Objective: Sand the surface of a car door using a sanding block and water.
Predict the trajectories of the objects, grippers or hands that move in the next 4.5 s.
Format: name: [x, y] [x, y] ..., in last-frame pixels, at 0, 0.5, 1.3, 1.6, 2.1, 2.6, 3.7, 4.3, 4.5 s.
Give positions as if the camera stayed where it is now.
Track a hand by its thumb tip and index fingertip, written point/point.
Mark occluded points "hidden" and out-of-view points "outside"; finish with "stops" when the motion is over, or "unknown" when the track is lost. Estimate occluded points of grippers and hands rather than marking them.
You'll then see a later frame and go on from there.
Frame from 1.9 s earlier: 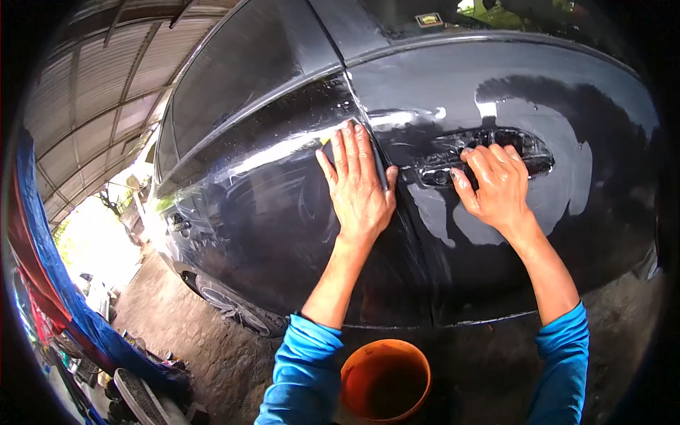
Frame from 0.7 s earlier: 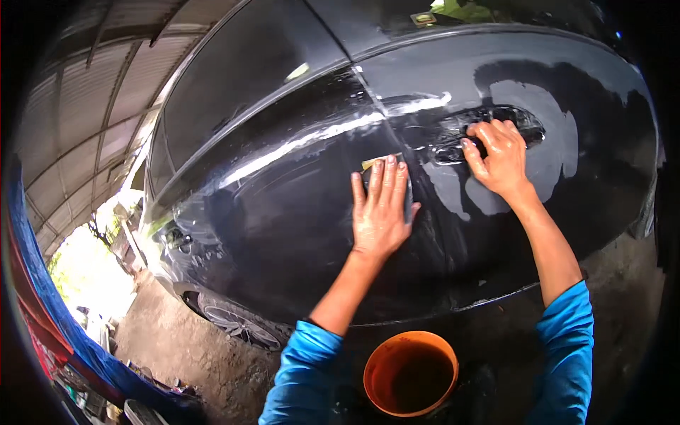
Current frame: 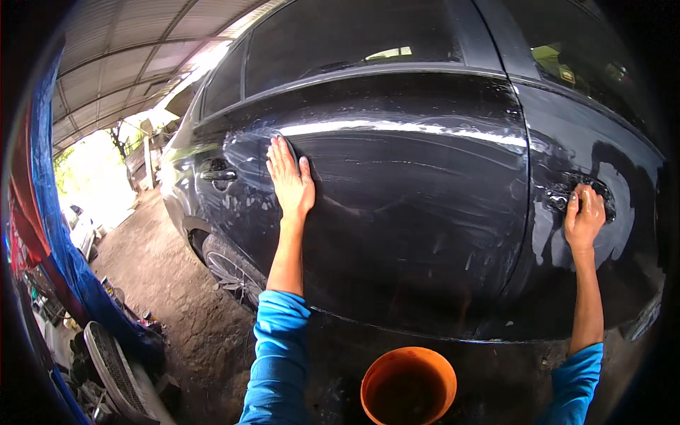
sanding block wrapped in sandpaper: [287, 159] [255, 170] [413, 157] [256, 165] [273, 210] [264, 200] [236, 198] [421, 209] [490, 241]
left hand: [327, 161]/[303, 137] [283, 163]/[261, 148] [429, 182]/[408, 137] [279, 160]/[251, 152] [279, 194]/[256, 188] [272, 179]/[248, 179] [255, 201]/[237, 184] [433, 231]/[429, 198] [484, 265]/[498, 232]
right hand: [578, 194]/[579, 192] [583, 191]/[582, 187] [591, 196]/[592, 190] [588, 190]/[590, 183] [596, 193]/[599, 184] [595, 193]/[598, 184] [602, 193]/[606, 183] [584, 189]/[585, 187] [575, 191]/[577, 192]

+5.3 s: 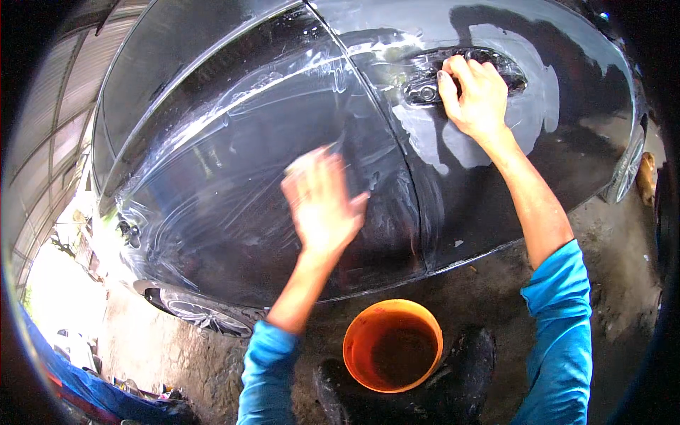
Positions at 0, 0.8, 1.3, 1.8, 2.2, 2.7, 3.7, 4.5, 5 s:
sanding block wrapped in sandpaper: [319, 175] [244, 208] [249, 217] [223, 233] [320, 199] [369, 191] [381, 204] [380, 221] [387, 228]
left hand: [365, 198]/[333, 152] [283, 216]/[251, 187] [281, 221]/[248, 199] [247, 235]/[215, 219] [329, 228]/[313, 190] [364, 223]/[374, 186] [368, 224]/[387, 197] [360, 240]/[380, 215] [377, 242]/[402, 224]
right hand: [442, 72]/[450, 73] [457, 73]/[461, 71] [467, 71]/[468, 69] [468, 68]/[467, 64] [453, 70]/[456, 69] [453, 75]/[457, 77] [448, 72]/[454, 72] [444, 67]/[452, 67] [444, 68]/[452, 66]

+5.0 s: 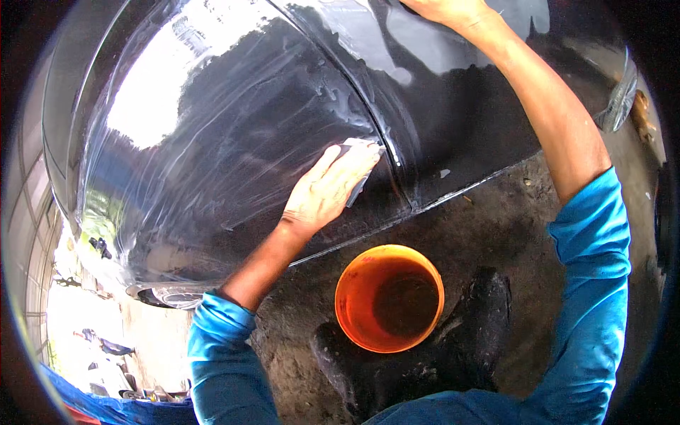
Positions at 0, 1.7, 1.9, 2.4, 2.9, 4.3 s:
sanding block wrapped in sandpaper: [354, 167] [373, 295] [371, 295] [368, 299] [348, 310] [100, 133]
left hand: [345, 185]/[370, 159] [389, 306]/[372, 283] [382, 308]/[367, 285] [382, 313]/[372, 289] [360, 313]/[339, 300] [119, 115]/[94, 127]
right hand: outside [408, 152]/[411, 121] [408, 246]/[404, 232] [381, 279]/[378, 280] [356, 258]/[359, 264] [237, 14]/[181, 32]

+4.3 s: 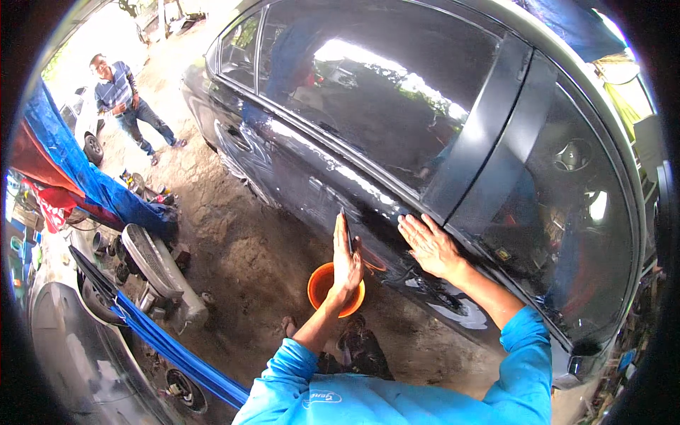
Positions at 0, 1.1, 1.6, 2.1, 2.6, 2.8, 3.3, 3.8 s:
sanding block wrapped in sandpaper: [345, 234] [419, 237] [382, 206] [359, 195] [401, 224] [409, 230] [425, 257] [422, 244]
left hand: [356, 240]/[342, 214] [435, 230]/[401, 211] [405, 201]/[373, 186] [385, 188]/[352, 184] [423, 219]/[392, 207] [433, 231]/[405, 213] [446, 261]/[425, 239] [443, 255]/[426, 229]
right hand: [410, 252]/[400, 224] [483, 204]/[481, 194] [466, 225]/[465, 223] stops

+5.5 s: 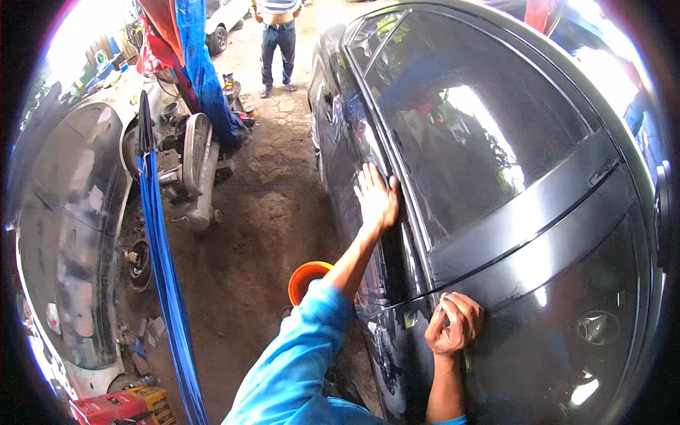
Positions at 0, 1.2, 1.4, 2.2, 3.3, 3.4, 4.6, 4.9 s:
sanding block wrapped in sandpaper: [374, 186] [420, 251] [391, 174] [403, 205] [385, 171] [406, 215] [385, 167] [404, 234]
left hand: [411, 206]/[389, 187] [439, 250]/[422, 221] [416, 175]/[393, 158] [423, 206]/[402, 183] [410, 170]/[388, 158] [427, 219]/[406, 195] [411, 170]/[390, 152] [422, 235]/[408, 202]
right hand: [453, 305]/[453, 301] [460, 310]/[459, 307] [452, 306]/[452, 304] [453, 310]/[453, 307] [447, 310]/[449, 304] [451, 311]/[453, 305] [611, 164]/[613, 147] [623, 135]/[627, 127]

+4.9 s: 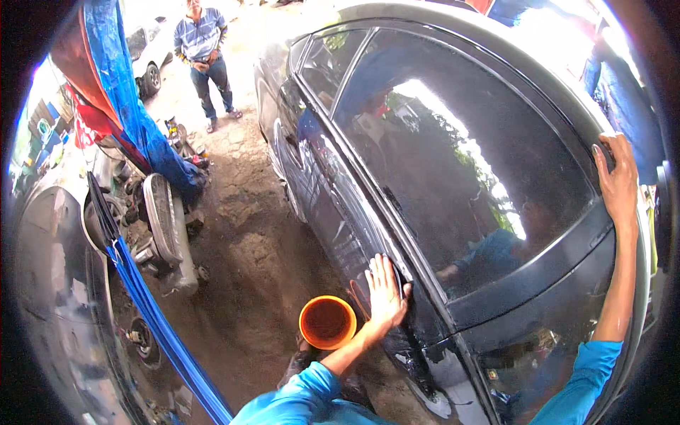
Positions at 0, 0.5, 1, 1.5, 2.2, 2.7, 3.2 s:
sanding block wrapped in sandpaper: [387, 277] [389, 265] [382, 246] [378, 243] [370, 238] [374, 264] [387, 283]
left hand: [403, 271]/[380, 244] [405, 262]/[382, 236] [400, 244]/[375, 220] [402, 249]/[378, 222] [395, 243]/[367, 223] [393, 268]/[369, 247] [405, 286]/[380, 264]
right hand: [603, 151]/[606, 141] [591, 146]/[595, 131] [589, 138]/[593, 127] [587, 137]/[591, 125] [585, 131]/[588, 120] [590, 136]/[593, 124] [594, 134]/[595, 120]

